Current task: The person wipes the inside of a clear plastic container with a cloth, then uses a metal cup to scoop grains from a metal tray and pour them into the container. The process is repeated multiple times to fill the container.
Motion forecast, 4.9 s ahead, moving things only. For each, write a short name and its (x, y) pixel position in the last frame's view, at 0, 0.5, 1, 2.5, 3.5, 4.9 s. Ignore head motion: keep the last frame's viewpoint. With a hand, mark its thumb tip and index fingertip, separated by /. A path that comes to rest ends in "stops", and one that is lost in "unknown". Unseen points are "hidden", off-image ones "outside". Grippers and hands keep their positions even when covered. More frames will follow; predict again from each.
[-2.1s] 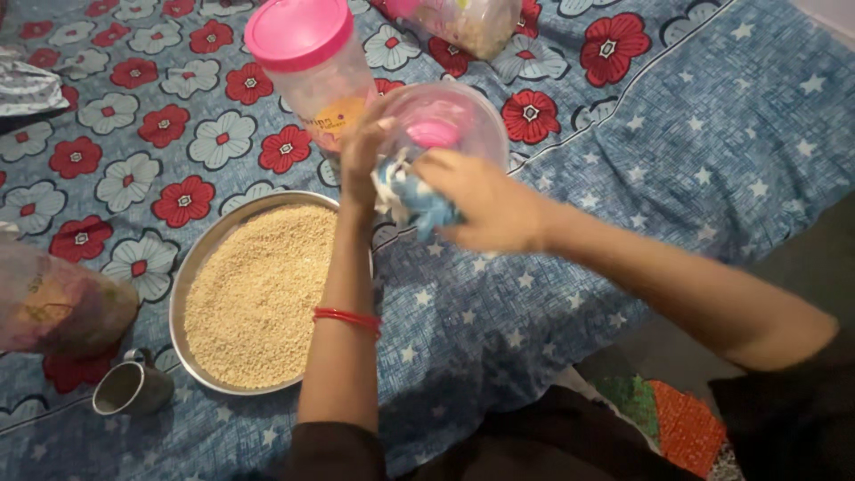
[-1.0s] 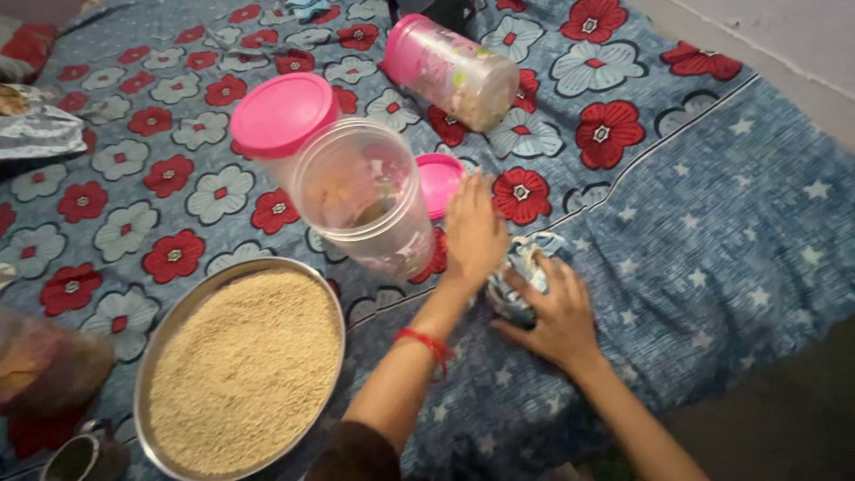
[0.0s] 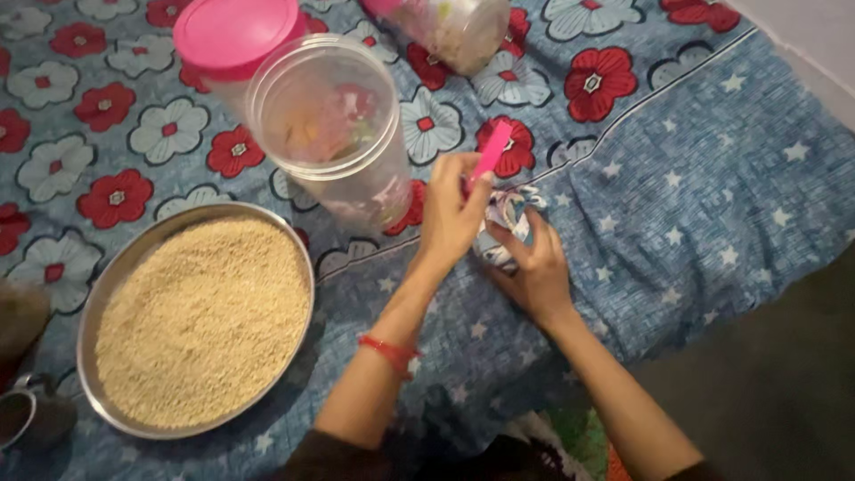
blue and white cloth: (510, 224) (403, 265) (380, 270) (367, 317) (402, 293) (332, 321)
loose pink lid: (488, 155) (378, 282) (376, 289) (378, 282) (324, 343) (308, 345)
left hand: (481, 177)/(475, 162) (330, 274)/(345, 264) (328, 282)/(347, 267) (320, 288)/(341, 274) (293, 344)/(285, 294) (268, 356)/(305, 324)
right hand: (487, 269)/(492, 224) (407, 311)/(410, 265) (384, 305)/(377, 269) (376, 346)/(359, 324) (377, 313)/(385, 274) (332, 361)/(317, 304)

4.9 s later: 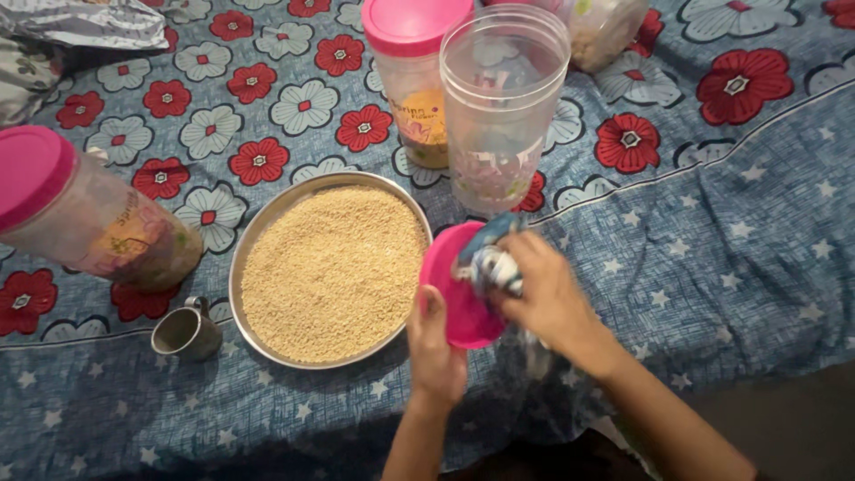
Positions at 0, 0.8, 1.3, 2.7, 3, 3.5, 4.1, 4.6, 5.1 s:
clear open plastic container: (501, 107) (501, 107) (501, 107) (510, 118) (518, 147) (515, 130) (500, 133) stops
blue and white cloth: (494, 263) (486, 260) (548, 264) outside (753, 105) (661, 160) (633, 156) stops
loose pink lid: (465, 285) (476, 289) (502, 305) (525, 291) (525, 291) (525, 291) (589, 241) (589, 221) (589, 221)
left hand: (429, 289)/(453, 270) (458, 299)/(474, 292) (464, 277)/(458, 258) (522, 145)/(461, 90) (551, 160)/(472, 103) (538, 157)/(457, 69) (422, 266)/(391, 239) (332, 327)/(316, 314) (289, 350)/(254, 319)
right hand: (489, 300)/(484, 245) (470, 279)/(476, 239) (536, 263)/(548, 223) outside (824, 42)/(831, 32) (676, 167)/(722, 141) (630, 224)/(636, 214) (535, 249)/(543, 230) (423, 257)/(432, 225)

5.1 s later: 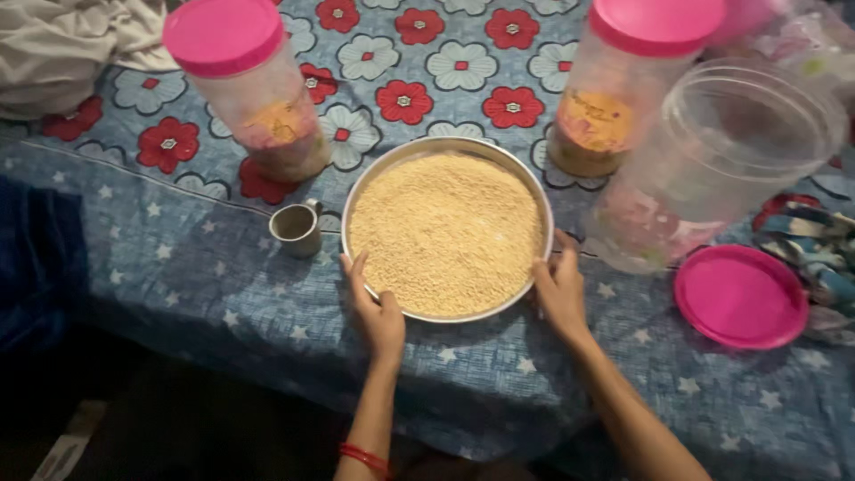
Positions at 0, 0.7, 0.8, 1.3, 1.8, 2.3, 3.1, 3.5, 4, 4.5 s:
small metal cup: (297, 228) (297, 228) (297, 228) (297, 228) (297, 228) (297, 228) (297, 228) (293, 219) (448, 263) (514, 222)
left hand: (383, 295)/(365, 253) (393, 253)/(375, 219) (386, 258)/(368, 225) (366, 255)/(346, 227) (363, 254)/(343, 231) (364, 253)/(342, 233) (347, 260)/(330, 243) (320, 234)/(266, 205) (473, 282)/(425, 242) (421, 236)/(387, 211)
right hand: (539, 262)/(558, 234) (418, 296)/(406, 254) (408, 291)/(390, 250) (404, 282)/(396, 250) (444, 215)/(445, 195) (429, 269)/(419, 244) (451, 270)/(447, 254) (487, 236)/(484, 214) (450, 294)/(465, 221) (496, 246)/(540, 181)

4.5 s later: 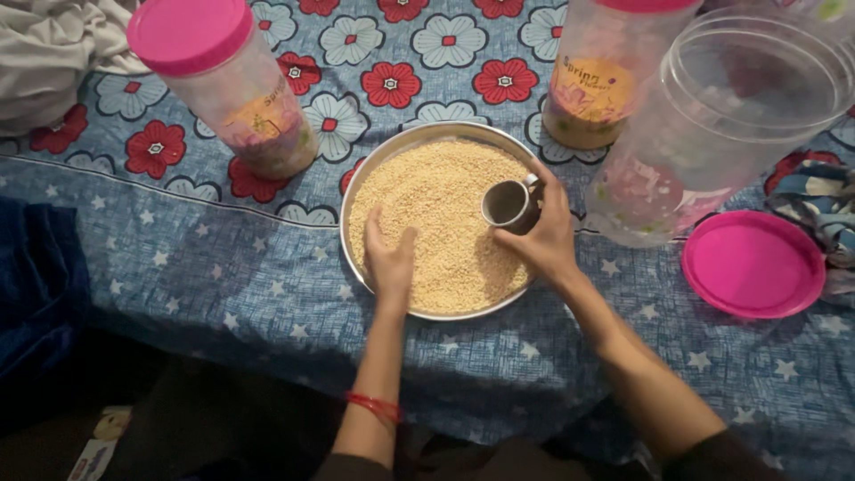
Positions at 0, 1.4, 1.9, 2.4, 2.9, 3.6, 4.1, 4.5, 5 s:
small metal cup: (510, 206) (460, 208) (495, 195) (817, 24) outside outside outside outside outside
left hand: (417, 227)/(380, 204) (407, 194)/(418, 182) (406, 198)/(421, 181) (553, 148)/(581, 126) (608, 137)/(623, 121) (612, 137)/(625, 113) (610, 140)/(623, 118) (609, 141)/(620, 118) (592, 137)/(601, 112)
right hand: (494, 232)/(535, 161) (447, 236)/(473, 175) (479, 231)/(510, 158) (745, 86)/outside (846, 81)/outside outside (853, 32)/(832, 11) (846, 20)/(803, 42) outside

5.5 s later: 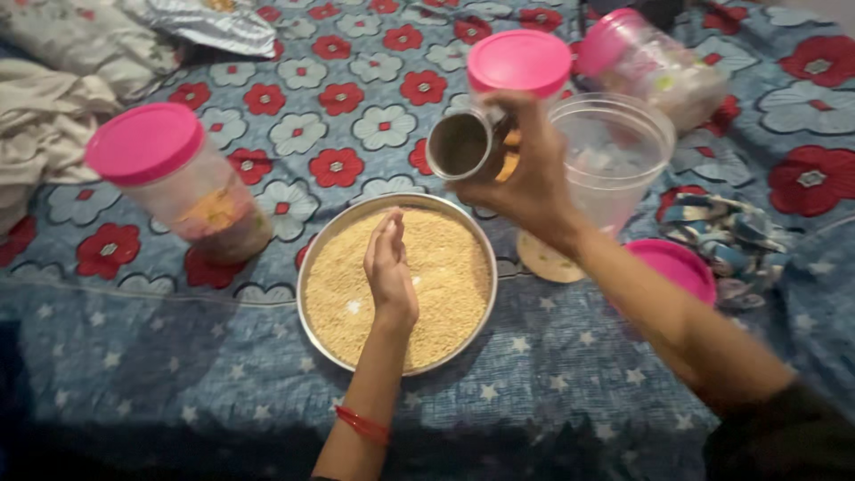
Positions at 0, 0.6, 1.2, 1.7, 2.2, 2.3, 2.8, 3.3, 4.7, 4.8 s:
clear open plastic container: (598, 180) (598, 180) (598, 180) (598, 180) (598, 180) (598, 180) (588, 208) (605, 234) (596, 190) (591, 180)
small metal cup: (468, 146) (424, 217) (390, 240) (386, 229) (506, 98) (586, 60) (671, 113) (680, 169) (739, 128) (759, 126)
left hand: (389, 229)/(396, 210) (324, 256)/(327, 247) (352, 244)/(359, 236) (341, 222)/(352, 209) (430, 101)/(439, 84) (487, 91)/(486, 80) (537, 190)/(550, 134) (550, 227)/(562, 174) (545, 170)/(548, 128) (543, 140)/(545, 107)
right hand: (451, 185)/(485, 105) (433, 237)/(413, 192) (397, 258)/(371, 215) (375, 254)/(389, 204) (489, 142)/(535, 58) (554, 104)/(617, 13) (648, 156)/(716, 59) (682, 202)/(714, 144) (709, 165)/(778, 105) (714, 169)/(787, 105)

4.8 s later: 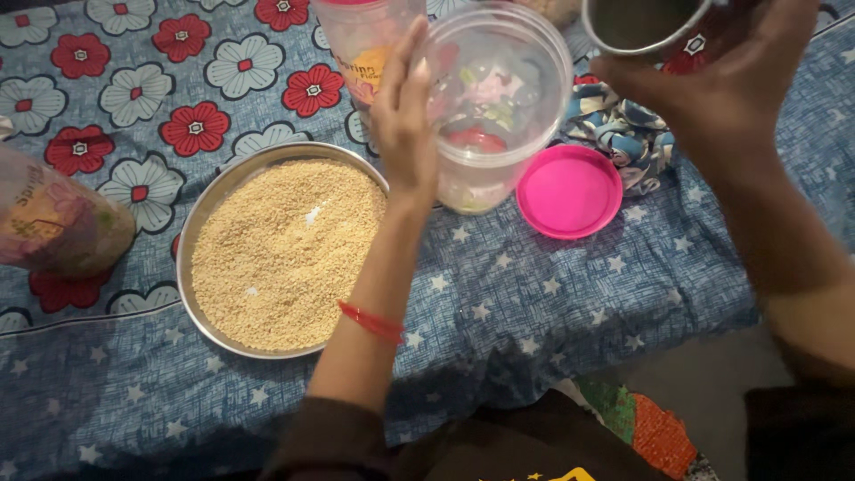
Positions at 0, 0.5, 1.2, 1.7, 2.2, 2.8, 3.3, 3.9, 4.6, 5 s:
clear open plastic container: (488, 107) (489, 99) (489, 99) (489, 99) (489, 99) (489, 99) (489, 99) (496, 125) (534, 152) (532, 152)
small metal cup: (645, 19) (557, 124) (317, 175) (261, 189) (247, 205) (244, 105) outside outside (649, 45) (618, 67)
left hand: (419, 69)/(415, 24) (380, 30)/(387, 6) (205, 215)/(208, 209) (210, 204)/(222, 198) (187, 204)/(218, 189) (152, 178)/(170, 139) (386, 28)/outside (478, 138)/(433, 54) (507, 187)/(478, 102) (503, 183)/(474, 104)
right hand: (605, 78)/outside (516, 186)/(622, 52) (329, 205)/(301, 133) (280, 208)/(237, 161) (251, 235)/(232, 176) (243, 171)/(250, 37) outside (615, 47)/outside (633, 110)/outside (629, 101)/(632, 47)

